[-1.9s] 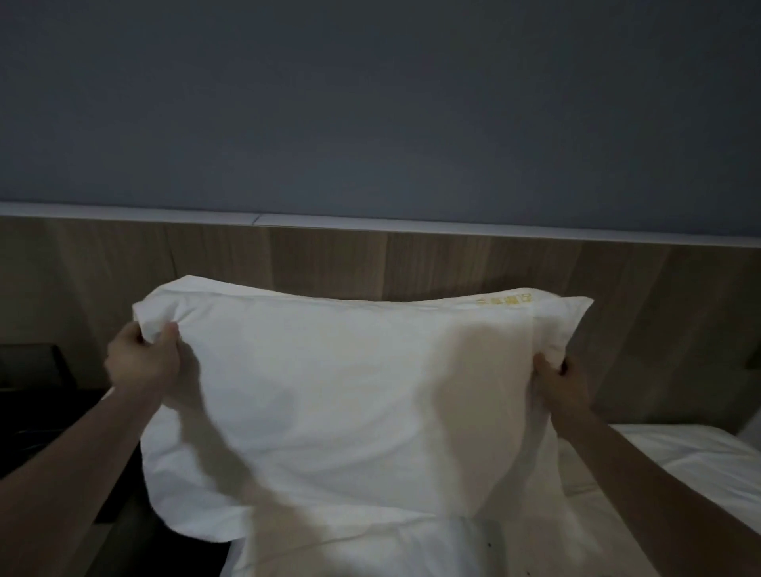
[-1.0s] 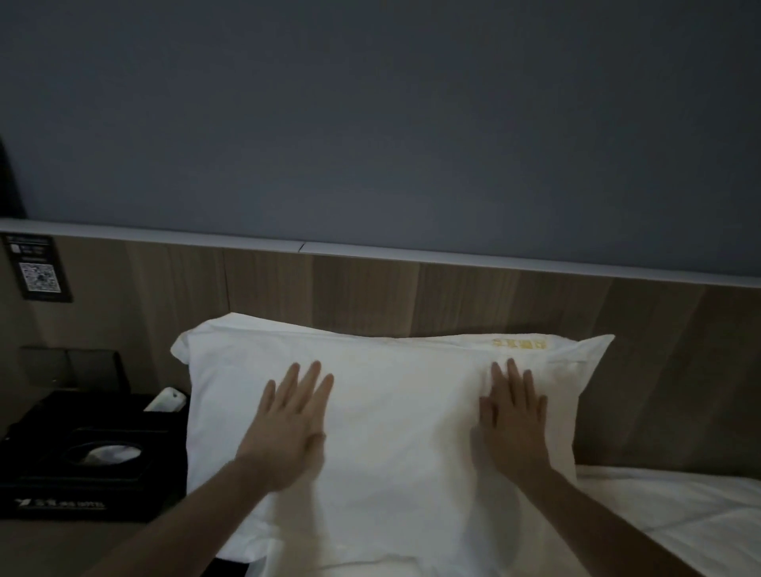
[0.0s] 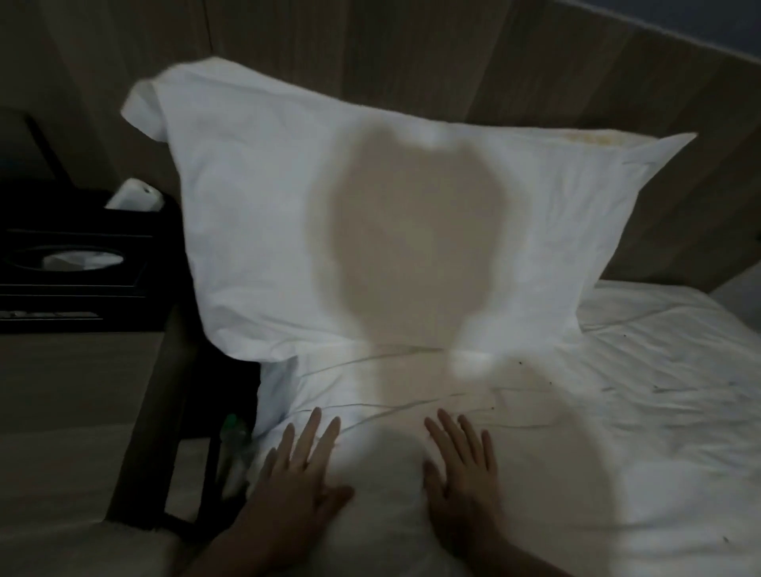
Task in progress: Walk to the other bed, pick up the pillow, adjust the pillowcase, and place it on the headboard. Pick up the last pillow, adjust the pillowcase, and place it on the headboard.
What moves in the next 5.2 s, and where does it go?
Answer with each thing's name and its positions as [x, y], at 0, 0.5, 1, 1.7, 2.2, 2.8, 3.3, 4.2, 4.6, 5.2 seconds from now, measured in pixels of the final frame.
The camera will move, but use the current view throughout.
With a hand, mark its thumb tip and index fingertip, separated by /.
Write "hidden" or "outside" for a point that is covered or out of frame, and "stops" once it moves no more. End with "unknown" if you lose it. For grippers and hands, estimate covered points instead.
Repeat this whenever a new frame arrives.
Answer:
left hand: [354, 487]/[334, 416] [300, 492]/[322, 430] outside/[210, 484] unknown
right hand: [425, 465]/[426, 422] [422, 449]/[434, 417] outside unknown

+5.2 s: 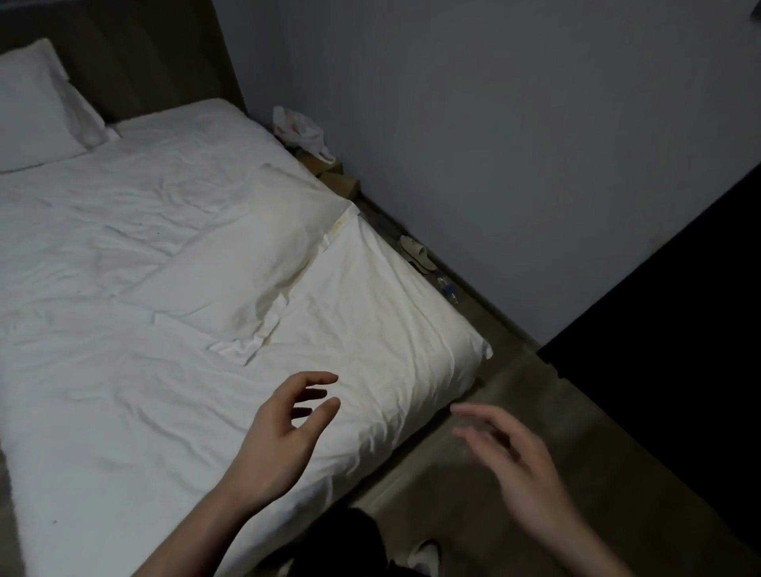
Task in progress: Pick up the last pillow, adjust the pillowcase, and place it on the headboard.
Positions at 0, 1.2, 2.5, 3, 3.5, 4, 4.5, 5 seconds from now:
white pillow with yellow logo: [244, 262] [244, 262] [244, 262] [244, 262] [244, 262] [270, 252] [303, 173] [261, 140]
left hand: [334, 396]/[339, 379] [472, 165]/[468, 160] [319, 150]/[313, 149] [297, 166]/[295, 168] [276, 207]/[286, 218] [263, 231]/[277, 251] [289, 163]/[292, 167] [271, 133]/[274, 142]
right hand: [466, 428]/[455, 410] [527, 147]/[517, 143] [358, 116]/[350, 116] [291, 113]/[284, 115] [265, 155]/[258, 160] [256, 177]/[254, 184] [271, 110]/[276, 120] [251, 65]/[245, 71]

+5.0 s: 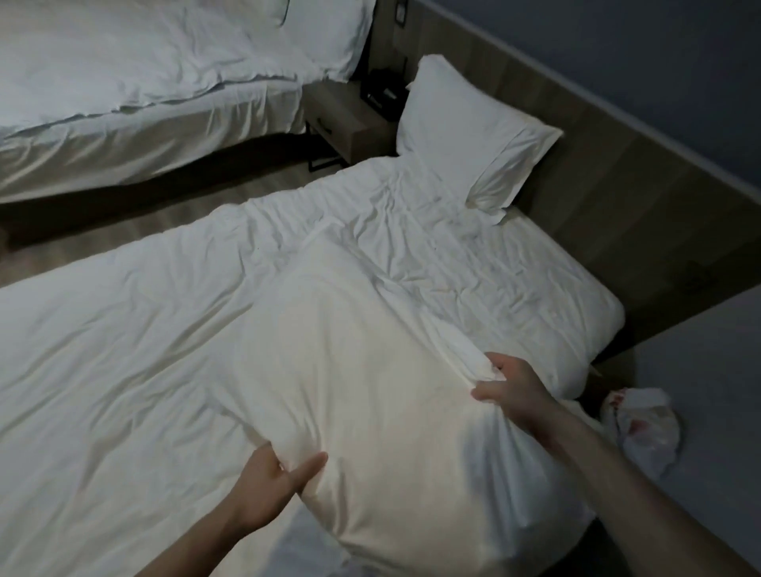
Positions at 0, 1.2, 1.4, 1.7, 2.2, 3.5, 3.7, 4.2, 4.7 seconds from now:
white pillow with yellow logo: [392, 416] [501, 411] [511, 402] [494, 336] [541, 351] [475, 324] [494, 339] [549, 358] [582, 313]
left hand: [323, 456]/[320, 459] [462, 353]/[456, 349] [502, 341]/[495, 336] [576, 309]/[567, 303] [447, 319]/[423, 305] [523, 311]/[515, 301] [523, 318]/[518, 307] [511, 285]/[494, 272] [536, 211]/[533, 219]
right hand: [476, 396]/[468, 382] [551, 408]/[568, 404] [561, 395]/[579, 392] [563, 343]/[565, 328] [603, 299]/[596, 305] [562, 287]/[576, 223] [560, 302]/[571, 309] [590, 303]/[615, 316] [647, 271]/[665, 288]

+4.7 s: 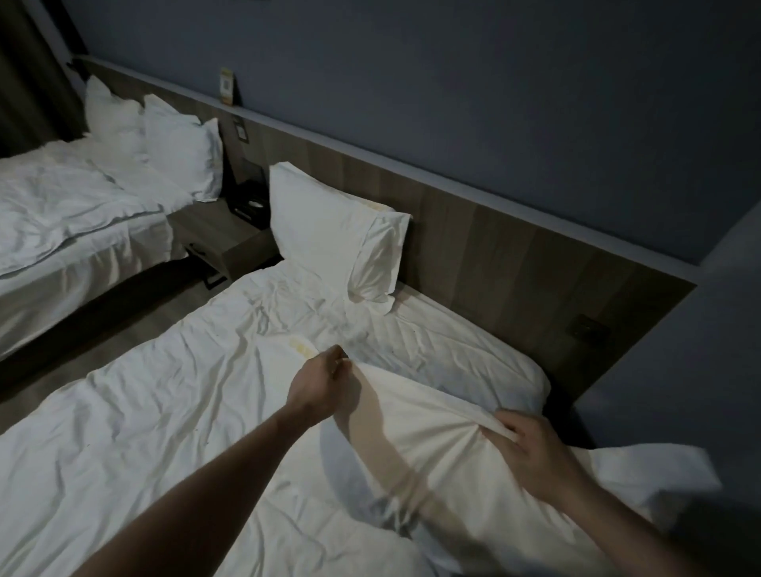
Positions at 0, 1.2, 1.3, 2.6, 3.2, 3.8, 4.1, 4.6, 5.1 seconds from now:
white pillow with yellow logo: [446, 470] [508, 299] [511, 298] [511, 303] [507, 311] [508, 311] [502, 318] [502, 313] [511, 314]
left hand: [343, 362]/[341, 376] [477, 243]/[475, 248] [478, 242]/[477, 247] [496, 287]/[490, 255] [503, 302]/[501, 275] [471, 294]/[466, 264] [456, 290]/[442, 266] [460, 299]/[452, 273] [476, 300]/[479, 278]
right hand: [481, 424]/[506, 446] [557, 288]/[556, 302] [561, 285]/[564, 296] [617, 317]/[637, 328] [619, 335]/[620, 353] [542, 308]/[558, 299] [524, 306]/[534, 305] [538, 311]/[541, 307] [565, 331]/[586, 329]

